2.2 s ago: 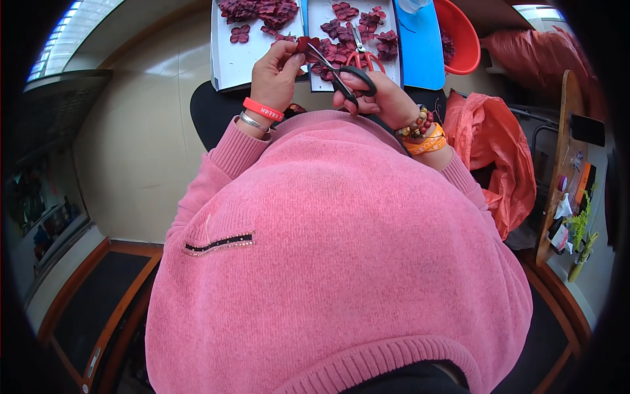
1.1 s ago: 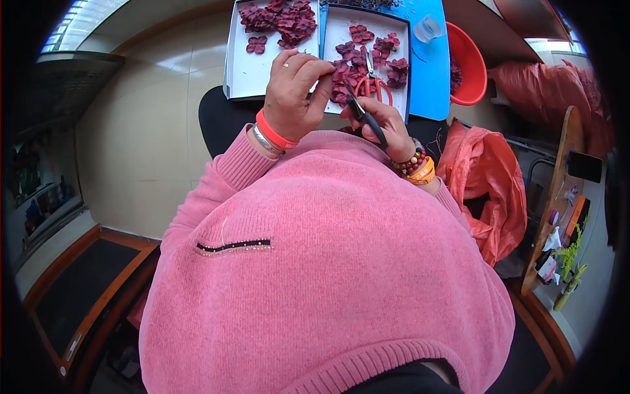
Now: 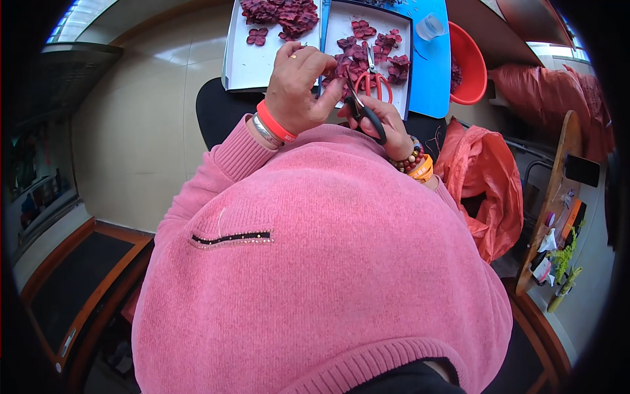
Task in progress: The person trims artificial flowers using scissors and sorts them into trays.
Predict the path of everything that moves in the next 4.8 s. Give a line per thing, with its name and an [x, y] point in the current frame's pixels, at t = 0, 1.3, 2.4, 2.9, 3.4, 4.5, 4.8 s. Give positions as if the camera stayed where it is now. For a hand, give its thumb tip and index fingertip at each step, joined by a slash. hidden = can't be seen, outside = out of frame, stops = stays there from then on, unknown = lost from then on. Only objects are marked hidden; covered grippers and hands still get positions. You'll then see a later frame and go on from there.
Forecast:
burgundy fabric flower: [332, 74] [324, 64] [326, 71] [327, 72] [331, 74] [338, 72] [337, 75]
left hand: [334, 78]/[336, 67] [323, 65]/[330, 74] [327, 72]/[334, 79] [327, 73]/[333, 79] [328, 75]/[337, 76] [336, 81]/[341, 78] [332, 84]/[335, 75]
right hand: [358, 121]/[344, 112] [356, 123]/[349, 124] [364, 119]/[360, 133] [362, 117]/[357, 133] [363, 119]/[360, 130] [363, 119]/[360, 130] [374, 115]/[371, 128]

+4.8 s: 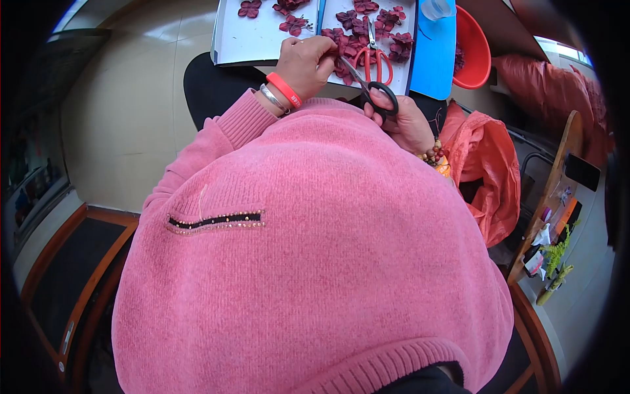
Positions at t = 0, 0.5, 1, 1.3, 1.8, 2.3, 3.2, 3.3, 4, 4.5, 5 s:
black-handled scissors: [367, 87] [390, 82] [420, 79] [431, 74] [426, 65] [426, 71] stops
red-handled scissors: [372, 51] [372, 51] [372, 51] [372, 51] [372, 51] [376, 49] [326, 60] [325, 60] [317, 58] [325, 50] [280, 56]
burgundy fabric flower: [336, 48] [324, 37] hidden hidden hidden hidden hidden hidden hidden hidden hidden
burgundy fabric flower: [249, 9] [249, 9] [249, 9] [249, 9] [253, 7] [260, 17] [292, 25] [293, 26] [292, 25] [293, 25] hidden
left hand: [330, 58]/[333, 49] [322, 47]/[324, 45] [336, 50]/[338, 49] [294, 24]/[294, 22] [248, 9]/[237, 6] [259, 15]/[253, 9] [284, 22]/[289, 20] [285, 21]/[290, 18] [288, 20]/[292, 17] [289, 21]/[293, 19] [254, 29]/[248, 22]
right hand: [376, 93]/[372, 107] [393, 90]/[381, 101] [413, 82]/[417, 88] [428, 78]/[441, 81] [416, 66]/[422, 69] [369, 70]/[387, 69] [331, 75]/[339, 64] [330, 77]/[340, 65] [323, 64]/[328, 69] [333, 64]/[334, 44] [309, 43]/[291, 51]

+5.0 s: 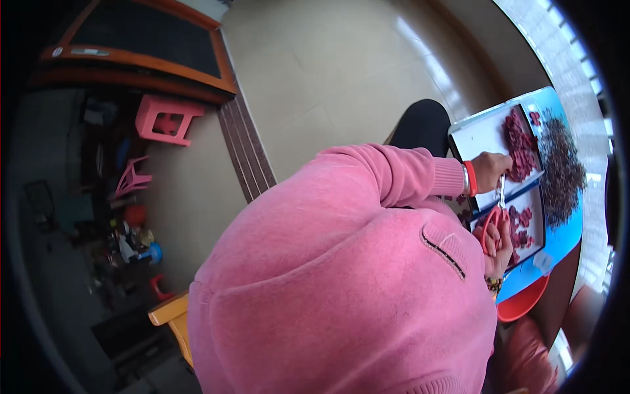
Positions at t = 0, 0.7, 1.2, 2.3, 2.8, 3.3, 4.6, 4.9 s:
red-handled scissors: [497, 209] [502, 193] [521, 204] [528, 238] stops
burgundy fabric flower: hidden hidden hidden hidden hidden hidden [562, 198] [566, 210]
left hand: [503, 175]/[508, 170] [503, 158]/[506, 152] [528, 164]/[538, 160] [560, 190]/[554, 209] [561, 182]/[557, 205] [577, 195]/[566, 216] [561, 179]/[571, 194] [564, 182]/[568, 206]
right hand: [508, 222]/[500, 213] [507, 204]/[502, 191] [522, 218]/[520, 205] [521, 247]/[528, 237] [529, 248]/[538, 239] [539, 259]/[533, 240] [536, 252]/[533, 234] [526, 253]/[535, 244]

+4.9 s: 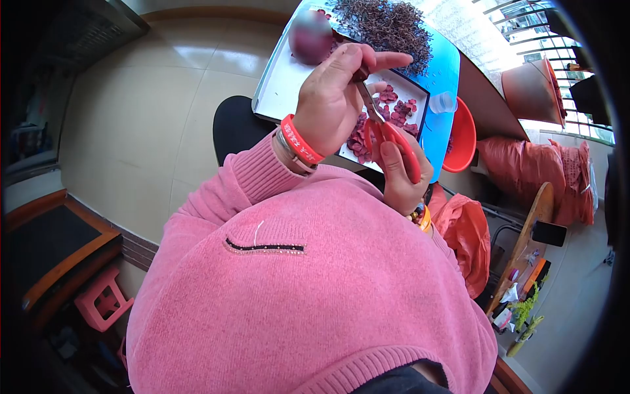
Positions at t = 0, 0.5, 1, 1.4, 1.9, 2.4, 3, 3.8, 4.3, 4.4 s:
red-handled scissors: [380, 126] [385, 121] [288, 86] [268, 93] [285, 105] [315, 94] [351, 104] [346, 118] [399, 129] [405, 133]
burgundy fabric flower: [360, 73] [293, 50] [238, 39] [224, 41] [246, 35] [282, 24] [333, 20] [331, 32] [415, 66] [422, 72]
left hand: [344, 46]/[374, 59] [342, 34]/[382, 70] [221, 39]/[240, 41] [206, 45]/[229, 42] [236, 34]/[265, 41] [276, 27]/[288, 28] [314, 12]/[345, 33] [313, 32]/[337, 49] [411, 78]/[420, 52] [417, 83]/[431, 64]
right hand: [386, 143]/[389, 123] [412, 129]/[380, 123] [295, 105]/[297, 84] [272, 106]/[264, 84] [312, 95]/[278, 84] [329, 110]/[332, 87] [357, 122]/[359, 97] [355, 126]/[358, 109] [404, 153]/[402, 132] [407, 157]/[405, 134]

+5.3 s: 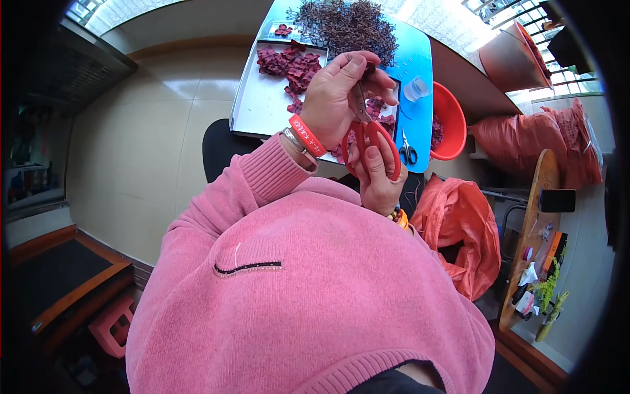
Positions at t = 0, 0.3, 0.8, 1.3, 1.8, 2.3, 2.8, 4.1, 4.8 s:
red-handled scissors: [365, 124] [369, 133] [369, 135] [351, 119] [333, 115] [320, 111] [324, 113] [326, 132] [315, 124]
burgundy fabric flower: [367, 70] [361, 88] hidden hidden hidden hidden [286, 76] [295, 88] [283, 82]
left hand: [352, 59]/[377, 61] [354, 61]/[373, 74] [344, 63]/[366, 84] [312, 52]/[345, 61] [289, 54]/[322, 62] [282, 61]/[313, 68] [296, 80]/[304, 70] [289, 102]/[288, 91] [279, 94]/[284, 90]
right hand: [372, 150]/[369, 129] [363, 150]/[374, 127] [391, 148]/[365, 134] [353, 138]/[359, 118] [334, 131]/[338, 115] [318, 128]/[324, 111] [337, 118]/[326, 112] [330, 148]/[332, 124] [320, 139]/[321, 128]

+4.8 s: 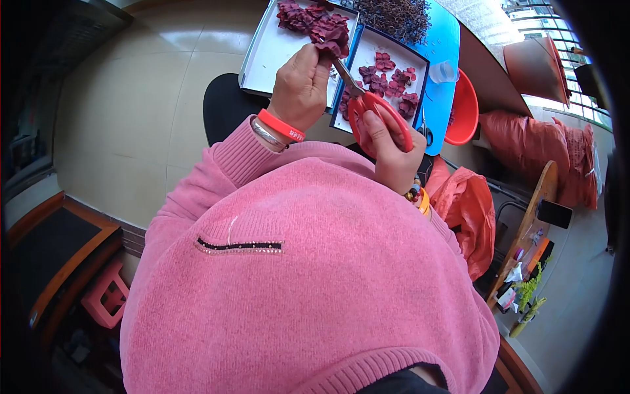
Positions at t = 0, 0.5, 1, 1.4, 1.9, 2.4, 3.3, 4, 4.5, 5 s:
red-handled scissors: [363, 99] [371, 101] [370, 111] [364, 116] [363, 115] [371, 108] [392, 107] [382, 105] [376, 116] [400, 114]
burgundy fabric flower: [332, 43] [340, 49] [343, 54] [340, 61] [334, 65] [340, 56] [395, 52] [370, 44] [303, 34] [360, 68]
left hand: [326, 56]/[332, 53] [338, 72]/[318, 46] [334, 63]/[325, 50] [331, 69]/[327, 66] [328, 73]/[324, 73] [335, 63]/[332, 65] [391, 81]/[379, 52] [358, 57]/[363, 51] [296, 29]/[306, 34] [346, 60]/[357, 69]
right hand: [369, 117]/[368, 104] [376, 122]/[376, 104] [370, 132]/[378, 112] [367, 142]/[377, 114] [371, 133]/[365, 121] [377, 120]/[370, 110] [410, 121]/[381, 112] [401, 119]/[374, 113] [392, 129]/[376, 125] [411, 131]/[397, 120]

